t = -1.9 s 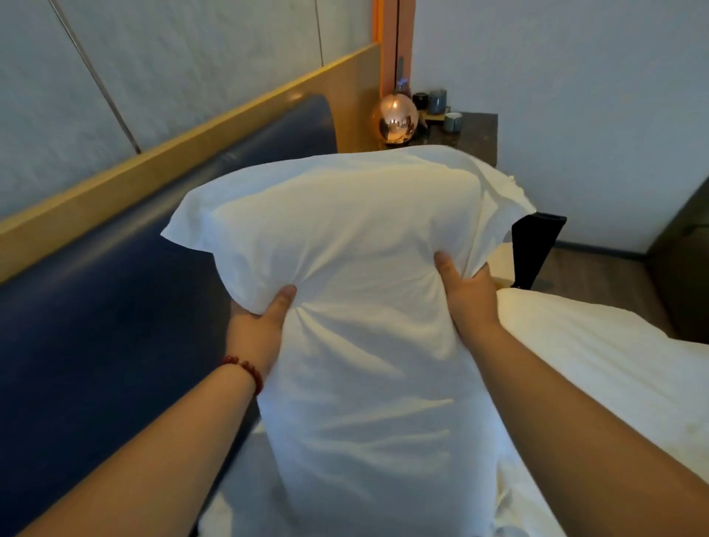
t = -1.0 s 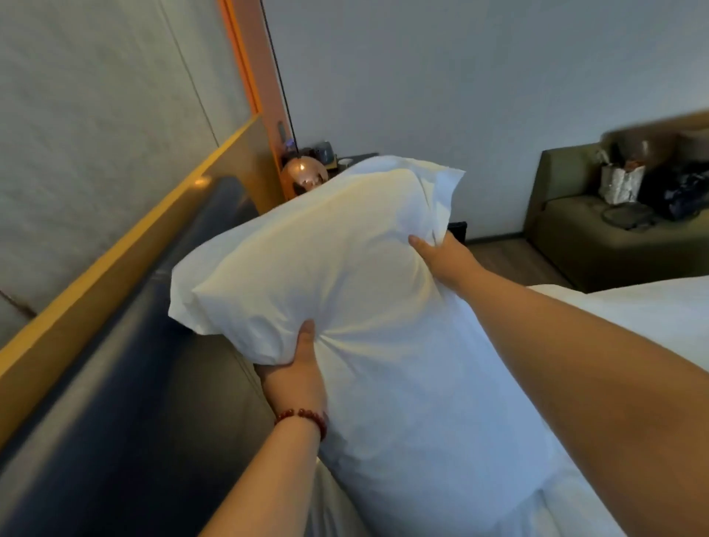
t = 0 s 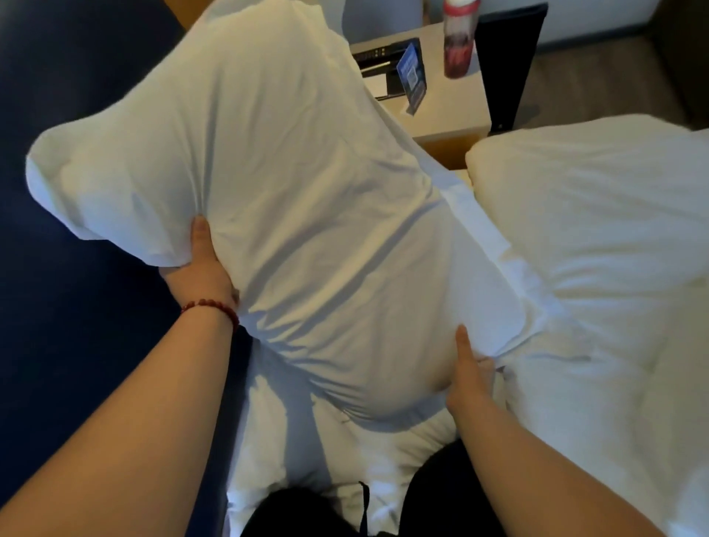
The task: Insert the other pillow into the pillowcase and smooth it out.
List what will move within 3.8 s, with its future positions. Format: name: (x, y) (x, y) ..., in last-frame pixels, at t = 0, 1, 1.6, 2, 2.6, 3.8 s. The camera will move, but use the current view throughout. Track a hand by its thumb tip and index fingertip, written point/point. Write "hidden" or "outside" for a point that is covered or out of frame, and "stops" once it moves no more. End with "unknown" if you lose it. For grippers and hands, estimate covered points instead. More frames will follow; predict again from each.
white pillow: (305, 221) (322, 238) (333, 249) (340, 249) (329, 247) (374, 243)
left hand: (201, 214)/(181, 229) (252, 275)/(259, 291) (324, 317)/(330, 347) (337, 290)/(316, 249) (380, 262)/(357, 230) (451, 268)/(433, 239)
right hand: (459, 328)/(486, 350) (443, 213)/(485, 216) (461, 238)/(502, 228) (487, 251)/(506, 268) (476, 240)/(503, 255) (537, 316)/(537, 339)

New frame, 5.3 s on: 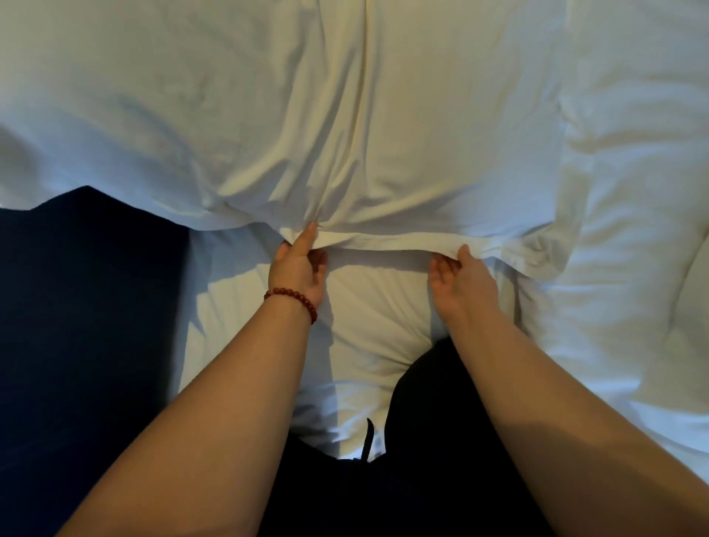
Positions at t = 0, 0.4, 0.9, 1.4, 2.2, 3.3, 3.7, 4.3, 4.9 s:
white pillow: (321, 100) (301, 110) (323, 114) (325, 106) (328, 63) (312, 104) (311, 107) (311, 82) (326, 91)
left hand: (318, 228)/(314, 226) (278, 233)/(270, 236) (230, 241)/(229, 234) (66, 186)/(78, 179) outside (312, 42)/(303, 2) (303, 44)/(297, 14) (151, 18)/outside (116, 11)/(67, 20)
right hand: (456, 244)/(447, 241) (396, 240)/(402, 234) (292, 231)/(291, 238) (306, 255)/(301, 254) (327, 37)/(336, 22) (327, 41)/(342, 4) (348, 66)/(350, 36) (247, 61)/(263, 40) (266, 86)/(274, 66)

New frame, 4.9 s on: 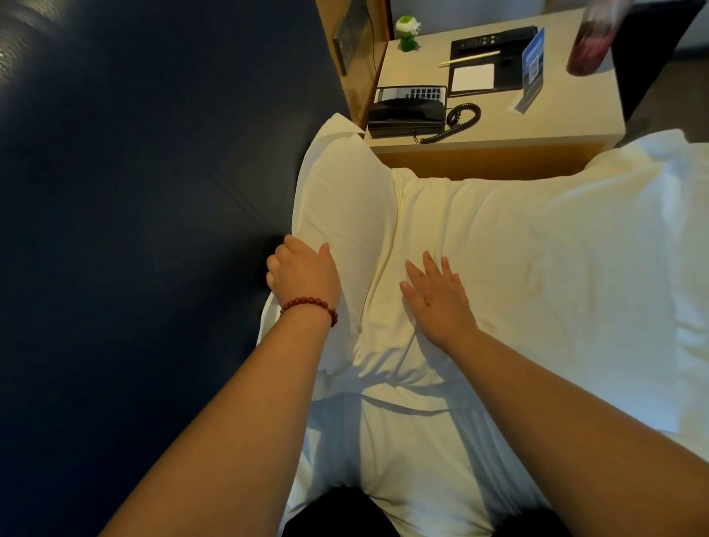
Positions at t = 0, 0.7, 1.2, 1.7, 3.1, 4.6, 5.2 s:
white pillow: (449, 282) (449, 277) (401, 280) (396, 281) (392, 277) (383, 271) (402, 272)
left hand: (323, 243)/(289, 241) (358, 239)/(319, 231) (317, 197)/(289, 191) (400, 265)/(385, 208) (458, 241)/(445, 214) (380, 332)/(375, 289) (371, 319)/(363, 270)
right hand: (406, 283)/(410, 260) (400, 289)/(406, 258) (355, 278)/(363, 251) (430, 252)/(440, 223) (478, 169)/(476, 151) (511, 310)/(531, 280) (453, 359)/(479, 320)

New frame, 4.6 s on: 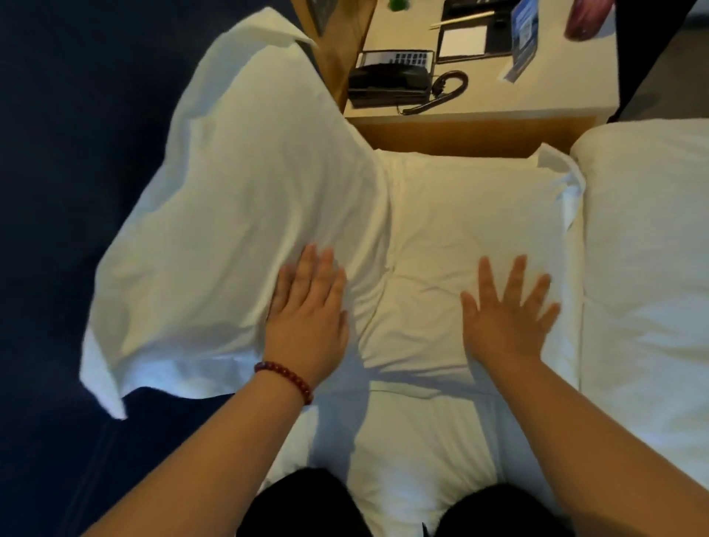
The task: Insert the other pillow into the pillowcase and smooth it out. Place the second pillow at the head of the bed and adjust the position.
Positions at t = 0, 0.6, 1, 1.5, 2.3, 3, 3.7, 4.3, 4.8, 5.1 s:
white pillow: (354, 249) (372, 251) (354, 225) stops
left hand: (332, 311)/(328, 267) (323, 298)/(315, 248) (385, 365)/(377, 317) (456, 436)/(406, 389) (448, 425)/(407, 382) (433, 472)/(413, 421) outside outside outside outside
right hand: (471, 292)/(495, 262) (409, 340)/(437, 302) (454, 382)/(470, 342) (506, 446)/(541, 405) (499, 428)/(531, 395) (501, 501)/(529, 471) outside outside outside unknown

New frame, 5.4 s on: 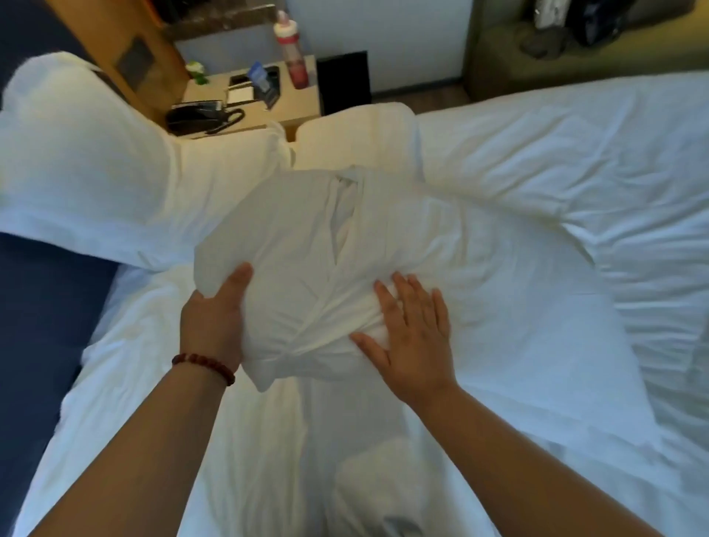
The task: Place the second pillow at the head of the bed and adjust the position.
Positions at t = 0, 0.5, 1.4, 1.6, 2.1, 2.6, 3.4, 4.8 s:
white pillow: (427, 299) (266, 349) (258, 372) (244, 382) (214, 402) (120, 349) (15, 336) (28, 371)
left hand: (244, 264)/(236, 269) (4, 391)/(14, 399) (320, 378)/(303, 333) (304, 371)/(288, 330) (260, 416)/(214, 335) outside outside outside
right hand: (357, 328)/(382, 286) (253, 364)/(283, 312) (374, 358)/(414, 366) (363, 346)/(387, 358) (277, 336)/(274, 350) outside outside (89, 272)/(124, 295)

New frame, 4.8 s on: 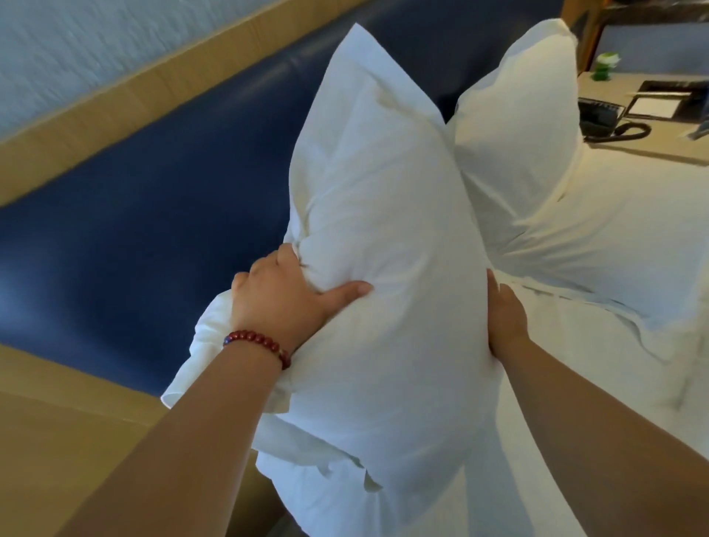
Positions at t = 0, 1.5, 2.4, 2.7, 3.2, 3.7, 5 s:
white pillow: (371, 304) (439, 334) (461, 345) (445, 354) (437, 351) (452, 355) (434, 359)
left hand: (369, 285)/(301, 262) (361, 251)/(297, 245) (399, 248)/(342, 237) (504, 310)/(472, 247) (491, 355)/(482, 316) (526, 382)/(509, 337) (380, 447)/(344, 429)
right hand: (491, 265)/(478, 292) (556, 337)/(602, 339) (606, 402)/(619, 434) (614, 420)/(640, 452) (598, 415)/(616, 434) outside/(695, 536) outside

